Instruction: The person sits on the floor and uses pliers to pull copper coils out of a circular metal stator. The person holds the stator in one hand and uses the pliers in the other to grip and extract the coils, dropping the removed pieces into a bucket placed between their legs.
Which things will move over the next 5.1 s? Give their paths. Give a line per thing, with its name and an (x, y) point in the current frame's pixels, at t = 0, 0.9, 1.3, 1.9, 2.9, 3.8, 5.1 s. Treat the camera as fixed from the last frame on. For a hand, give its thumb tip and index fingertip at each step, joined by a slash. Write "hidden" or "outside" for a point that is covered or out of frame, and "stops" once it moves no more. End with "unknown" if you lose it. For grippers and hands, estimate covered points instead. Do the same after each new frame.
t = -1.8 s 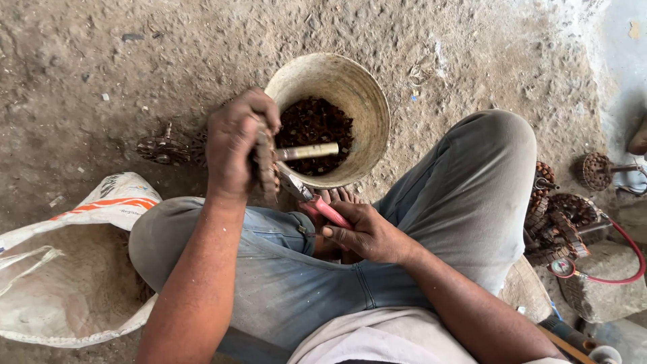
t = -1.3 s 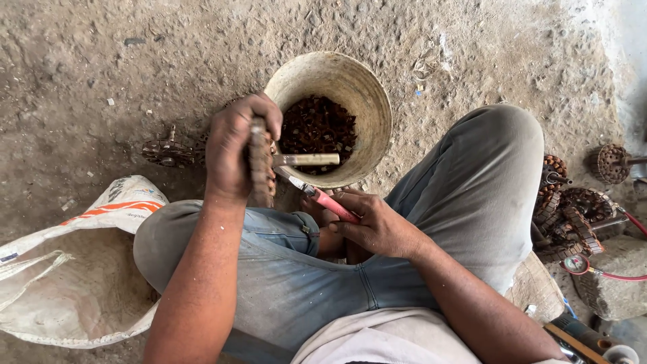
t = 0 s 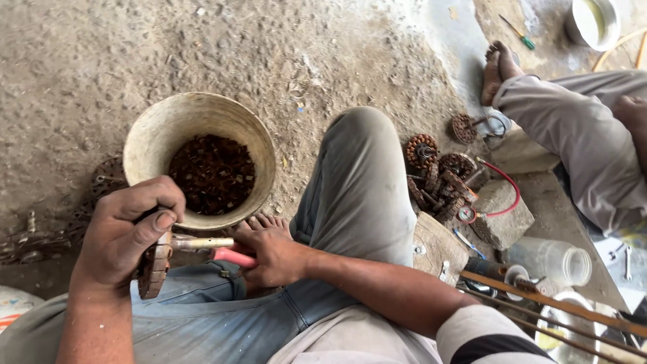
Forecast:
round metal stator with shaft: (157, 253) (167, 178) (172, 174) (119, 209) (122, 182) stops
red-handled pliers: (222, 254) (218, 218) (220, 213) (211, 242) (236, 196) (227, 216) (227, 218)
left hand: (166, 217)/(177, 216) (179, 207)/(141, 128) (226, 198)/(146, 118) (102, 186)/(131, 123) (82, 181)/(107, 131) (93, 178)/(111, 128) (89, 176)/(106, 138)
right hand: (245, 278)/(227, 245) (224, 252)/(243, 224) (225, 242)/(248, 218) (240, 277)/(226, 239) (241, 243)/(238, 228) (246, 259)/(210, 241) (226, 262)/(234, 252)

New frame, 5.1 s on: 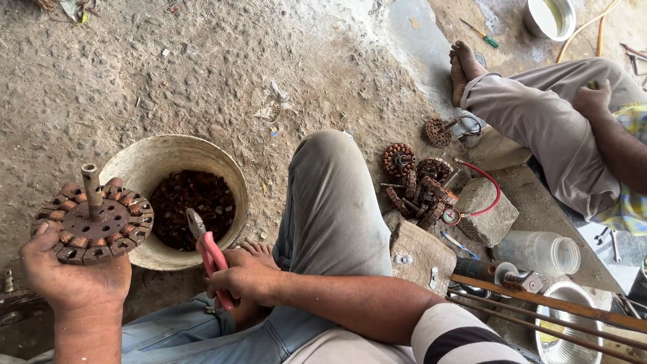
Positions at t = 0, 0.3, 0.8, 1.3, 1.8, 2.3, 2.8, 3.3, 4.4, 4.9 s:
round metal stator with shaft: (94, 220) (102, 223) (116, 216) (144, 214) (137, 227) (139, 237) (84, 264) (93, 253) (136, 259) (92, 281)
red-handled pliers: (208, 248) (205, 224) (222, 218) (220, 229) (219, 245) (206, 254) (201, 275) (215, 242) (210, 255) (198, 276)
left hand: (60, 224)/(77, 185) (66, 223)/(78, 188) (101, 227)/(86, 170) (163, 225)/(123, 172) (152, 239)/(135, 176) (82, 209)/(113, 223) outside/(72, 231) (11, 222)/(79, 221) (117, 229)/(146, 228) (55, 229)/(104, 244)
right hand: (210, 292)/(219, 280) (208, 281)/(204, 243) (240, 247)/(242, 235) (234, 257)/(226, 231) (241, 275)/(222, 252) (224, 284)/(228, 261) (238, 314)/(203, 293) (231, 284)/(207, 269) (234, 281)/(221, 237) (214, 316)/(210, 296)

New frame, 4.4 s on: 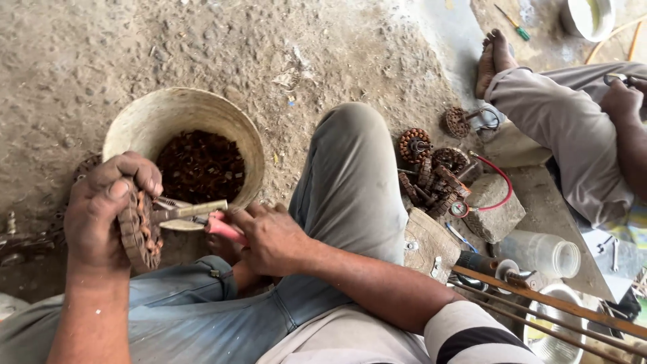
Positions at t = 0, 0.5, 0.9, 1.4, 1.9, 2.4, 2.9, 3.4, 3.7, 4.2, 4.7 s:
round metal stator with shaft: (139, 222) (92, 240) (92, 222) (90, 215) (113, 238) (109, 182) (137, 166) (107, 161) (111, 158) (125, 156) (132, 159)
red-handled pliers: (214, 225) (201, 246) (200, 227) (204, 219) (222, 247) (208, 227) (213, 235) (214, 223) (229, 200) (220, 198) (212, 214)
left hand: (122, 189)/(151, 191) (55, 181)/(107, 203) (18, 177)/(72, 188) outside/(50, 178) (77, 189)/(135, 208) (3, 186)/(96, 144) (120, 185)/(124, 148) (88, 177)/(99, 145) (107, 177)/(93, 144) (132, 172)/(117, 151) (139, 173)/(130, 150)
right hand: (238, 255)/(227, 208) (215, 287)/(212, 267) (229, 267)/(220, 225) (222, 249)/(219, 228) (233, 275)/(218, 253) (220, 265)/(213, 245) (231, 253)/(213, 250) (243, 246)/(219, 245) (232, 228)/(223, 224) (231, 244)/(216, 214) (230, 245)/(203, 231)

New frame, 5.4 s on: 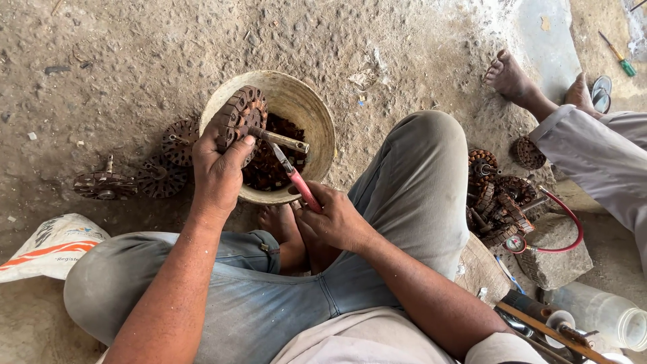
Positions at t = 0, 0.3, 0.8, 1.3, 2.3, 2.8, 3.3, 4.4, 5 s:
round metal stator with shaft: (241, 123) (254, 131) (268, 131) (258, 136) (219, 130) (242, 135) (231, 128) (216, 122) (211, 123)
red-handled pliers: (294, 176) (295, 178) (296, 177) (291, 189) (279, 171) (285, 179) (285, 174) (277, 180) (293, 183)
left hand: (249, 139)/(244, 108) (263, 142)/(253, 103) (272, 147)/(266, 104) (262, 151)/(261, 110) (213, 122)/(206, 121) (246, 144)/(233, 139) (232, 139)/(222, 139) (205, 122)/(199, 121) (195, 123)/(188, 111)
right hand: (304, 213)/(299, 185) (305, 212)/(303, 189) (298, 209)/(299, 184) (285, 219)/(280, 209) (284, 214)/(286, 184) (289, 212)/(292, 178) (291, 211)/(304, 190) (279, 220)/(275, 214) (283, 226)/(276, 208)

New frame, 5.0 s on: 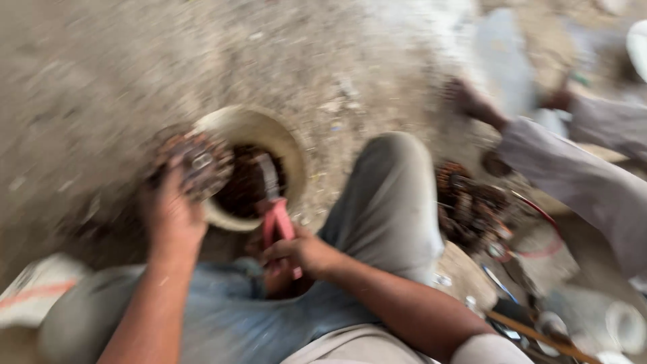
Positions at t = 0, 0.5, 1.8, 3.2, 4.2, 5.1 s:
round metal stator with shaft: (190, 162) (197, 159) (207, 160) (211, 165) (199, 166) (188, 163)
red-handled pliers: (275, 210) (274, 212) (261, 218) (254, 226) (257, 221) (263, 225)
left hand: (174, 164)/(167, 153) (188, 158)/(175, 147) (199, 160)/(185, 146) (211, 163)/(197, 151) (187, 169)/(182, 155) (175, 165)/(170, 150)
right hand: (269, 254)/(260, 237) (279, 251)/(256, 231) (284, 266)/(244, 241) (267, 256)/(276, 238) (264, 263)/(257, 248) (264, 255)/(265, 243)

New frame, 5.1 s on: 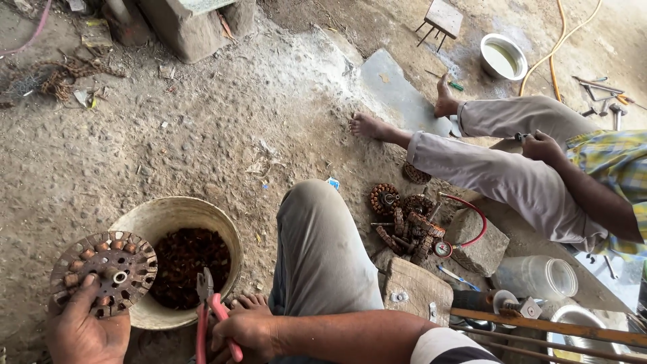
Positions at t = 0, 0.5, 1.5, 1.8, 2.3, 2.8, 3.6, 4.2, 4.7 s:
round metal stator with shaft: (104, 273) (112, 264) (134, 274) (135, 274) (139, 267) (123, 280) (114, 279) (133, 272) (142, 271)
red-handled pliers: (209, 307) (211, 288) (203, 309) (207, 304) (209, 279) (203, 278) (211, 290) (196, 312) (211, 275)
left hand: (88, 280)/(79, 266) (100, 269)/(87, 252) (121, 285)/(103, 259) (126, 280)/(114, 260) (134, 265)/(117, 258) (98, 273)/(98, 266) (99, 273)/(88, 271) (124, 265)/(113, 259) (127, 265)/(119, 261)
right hand: (217, 340)/(217, 326) (233, 335)/(204, 311) (236, 344)/(197, 351) (225, 353)/(212, 339) (226, 305)/(230, 281) (221, 297)/(225, 267) (229, 324)/(197, 321) (227, 345)/(187, 353) (216, 314)/(214, 314)

